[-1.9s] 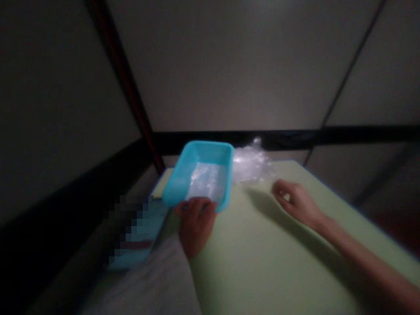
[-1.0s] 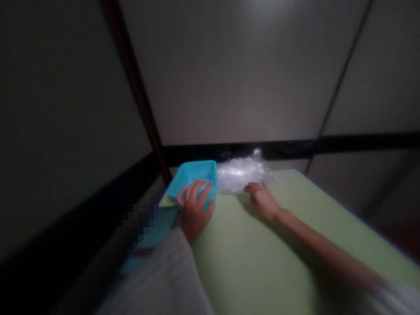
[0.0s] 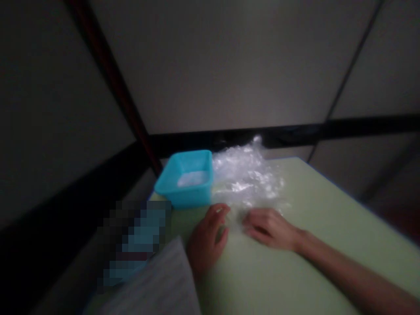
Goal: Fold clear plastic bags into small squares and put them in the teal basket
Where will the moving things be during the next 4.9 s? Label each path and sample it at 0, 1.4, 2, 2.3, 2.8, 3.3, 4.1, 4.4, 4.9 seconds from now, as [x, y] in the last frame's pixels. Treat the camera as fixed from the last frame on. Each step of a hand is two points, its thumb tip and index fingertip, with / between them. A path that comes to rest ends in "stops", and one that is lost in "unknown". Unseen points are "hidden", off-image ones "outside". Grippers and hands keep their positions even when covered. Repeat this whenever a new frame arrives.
clear plastic bag: [249, 201] [256, 234] [289, 279] [270, 269] [271, 238] [261, 248] [257, 240] [259, 243] [254, 247]
left hand: [224, 227]/[233, 212] [231, 247]/[241, 242] [264, 306]/[260, 305] [257, 288]/[252, 291] [238, 237]/[246, 245] [227, 216]/[235, 216] [232, 213]/[237, 207] [237, 229]/[234, 224] [236, 234]/[233, 233]
right hand: [249, 226]/[250, 230] [284, 193]/[284, 196] [258, 195]/[260, 197] [249, 166]/[248, 164] [262, 197]/[255, 196] [279, 226]/[257, 206] [267, 219]/[264, 206] [265, 221]/[266, 216] [274, 234]/[277, 227]

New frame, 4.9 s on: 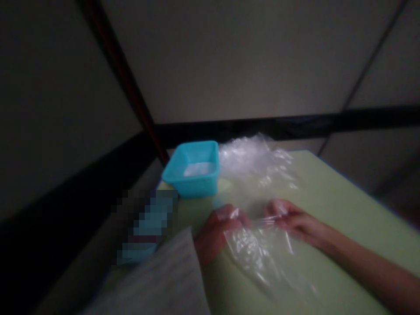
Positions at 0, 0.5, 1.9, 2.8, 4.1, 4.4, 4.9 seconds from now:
clear plastic bag: [259, 238] [263, 235] [254, 220] [256, 222] [256, 227] [256, 228] [264, 233]
left hand: [242, 225]/[239, 223] [241, 237]/[237, 223] [224, 201]/[222, 206] [224, 200]/[222, 207] [221, 202]/[223, 207] [221, 201]/[223, 207] [233, 216]/[225, 227]
right hand: [280, 226]/[284, 220] [288, 226]/[289, 217] [272, 203]/[284, 204] [277, 194]/[287, 204] [276, 200]/[279, 206] [276, 200]/[277, 205] [281, 198]/[285, 201]

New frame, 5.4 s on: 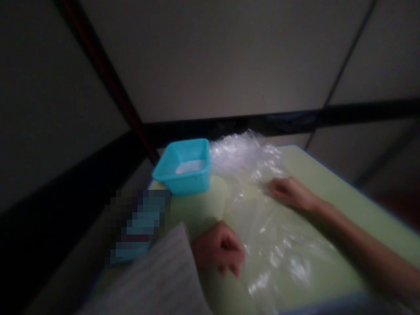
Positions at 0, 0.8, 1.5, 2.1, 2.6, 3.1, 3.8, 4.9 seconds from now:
clear plastic bag: [272, 245] [271, 246] [271, 243] [266, 240] [264, 239] [264, 240] [258, 234] [259, 235]
left hand: [245, 260]/[236, 272] [245, 262]/[253, 226] [242, 259]/[249, 219] [237, 254]/[240, 215] [239, 254]/[241, 214] unknown
right hand: [269, 191]/[271, 194] [253, 194]/[249, 185] [269, 192]/[276, 191] [279, 174]/[284, 175] [270, 197]/[278, 196] [284, 193]/[277, 182] [260, 209]/[249, 192] [281, 226]/[285, 223]

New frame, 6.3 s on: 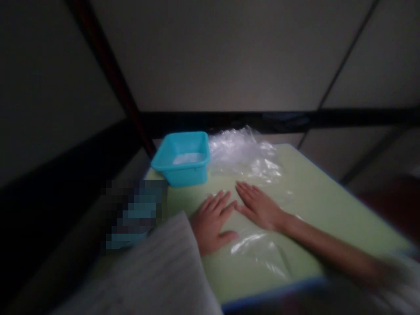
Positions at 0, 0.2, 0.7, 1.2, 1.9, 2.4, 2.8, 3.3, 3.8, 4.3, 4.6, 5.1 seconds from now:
right hand: [236, 211]/[234, 189] [250, 203]/[247, 183] [259, 196]/[256, 179] [258, 196]/[256, 179] [262, 192]/[256, 178] [254, 252]/[249, 209] [282, 266]/[272, 214] [284, 270]/[273, 216] unknown

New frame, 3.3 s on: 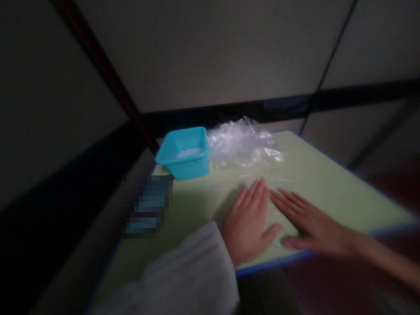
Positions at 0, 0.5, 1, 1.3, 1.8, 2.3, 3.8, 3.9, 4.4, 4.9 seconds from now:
clear plastic bag: [255, 210] [253, 211] [253, 210] [255, 210] [255, 213] [254, 211] [251, 210] [251, 211] [249, 209] [244, 205]
left hand: [275, 224]/[266, 189] [276, 229]/[266, 201] [243, 226]/[240, 201] [242, 227]/[237, 201] [237, 238]/[233, 205] [269, 216]/[252, 184] [229, 220]/[235, 203] [232, 222]/[238, 208] [229, 212]/[234, 211] [224, 201]/[229, 201]

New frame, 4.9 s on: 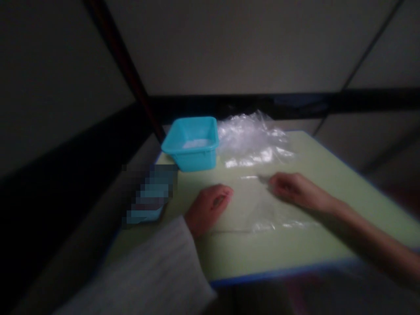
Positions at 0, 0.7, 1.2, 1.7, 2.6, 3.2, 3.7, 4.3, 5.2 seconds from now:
clear plastic bag: [251, 205] [251, 207] [252, 205] [252, 205] [251, 203] [252, 201] [252, 196] [280, 222] [258, 205]
left hand: [231, 199]/[235, 199] [242, 227]/[245, 216] [238, 223]/[249, 211] [236, 218]/[245, 206] [231, 209]/[238, 202] [233, 203]/[232, 194] [227, 194]/[223, 198] [233, 222]/[235, 230] [218, 180]/[212, 185]
right hand: [274, 192]/[274, 192] [268, 205]/[259, 189] [266, 226]/[250, 205] [265, 213]/[254, 192] [265, 200]/[258, 185] [272, 192]/[267, 178] [274, 186]/[273, 175] [332, 207]/[324, 177] [266, 161]/[262, 155]

